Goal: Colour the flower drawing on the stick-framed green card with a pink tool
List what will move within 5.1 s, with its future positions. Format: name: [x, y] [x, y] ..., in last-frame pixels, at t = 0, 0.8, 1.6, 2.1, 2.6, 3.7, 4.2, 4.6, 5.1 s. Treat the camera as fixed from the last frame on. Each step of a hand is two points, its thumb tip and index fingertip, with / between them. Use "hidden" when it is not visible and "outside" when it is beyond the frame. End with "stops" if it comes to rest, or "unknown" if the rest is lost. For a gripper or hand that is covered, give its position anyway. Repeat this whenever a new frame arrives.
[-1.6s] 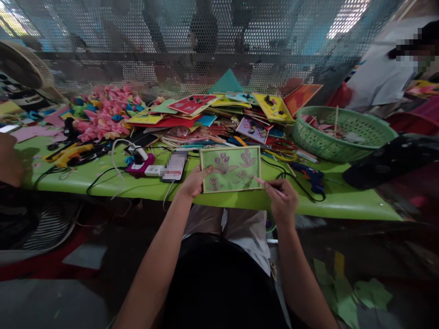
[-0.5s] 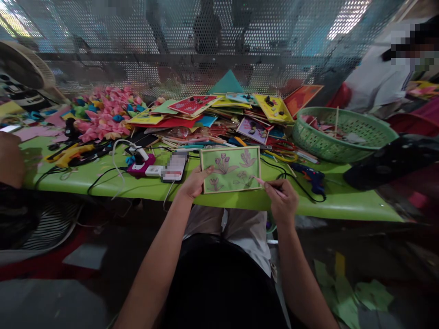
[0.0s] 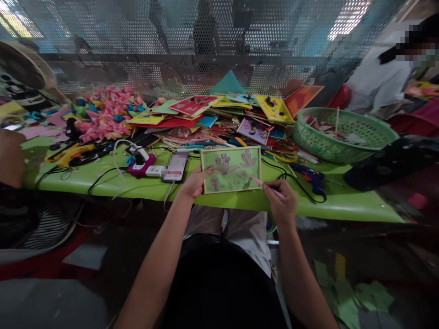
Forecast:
pink colouring pen: [269, 187] [273, 188] [259, 192] [252, 192] stops
right hand: [264, 185]/[266, 187] [265, 185]/[267, 186] [254, 189]/[256, 191] [247, 191]/[249, 192] stops

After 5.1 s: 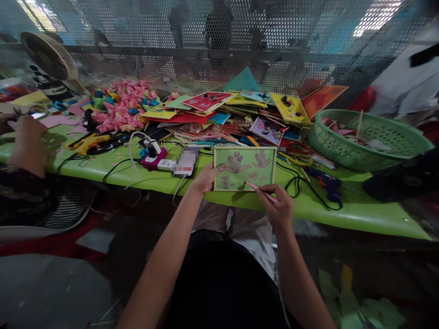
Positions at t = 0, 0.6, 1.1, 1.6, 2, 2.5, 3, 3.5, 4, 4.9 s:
pink colouring pen: [263, 193] [266, 192] [264, 193] [266, 193] [265, 193] [264, 192] [265, 192] [265, 193] [263, 193] [287, 194]
right hand: [259, 191]/[260, 191] [262, 190]/[264, 192] [261, 192]/[262, 193] [262, 191]/[264, 194] [260, 191]/[261, 193] [260, 190]/[262, 192] [261, 190]/[262, 193] [262, 190]/[263, 193] [258, 191]/[260, 193] [283, 189]/[287, 192]

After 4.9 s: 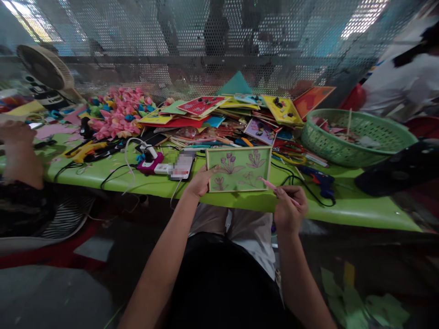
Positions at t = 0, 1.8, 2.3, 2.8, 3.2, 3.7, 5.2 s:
stick-framed green card with flower drawing: [239, 170] [235, 171] [236, 173] [235, 178] [235, 178] [239, 174] [233, 170]
pink colouring pen: [281, 193] [277, 195] [283, 187] [284, 189] [283, 189] [282, 188] [230, 163]
left hand: [222, 167]/[221, 159] [213, 156]/[220, 156] [213, 159]/[210, 151] [205, 163]/[201, 153] [212, 192]/[217, 183] [226, 195]/[228, 186] [225, 202]/[229, 193]
right hand: [277, 188]/[281, 191] [272, 191]/[275, 192] [285, 186]/[288, 184] [283, 188]/[286, 185] [282, 188]/[282, 185] [279, 187]/[281, 182] [221, 163]/[227, 166]

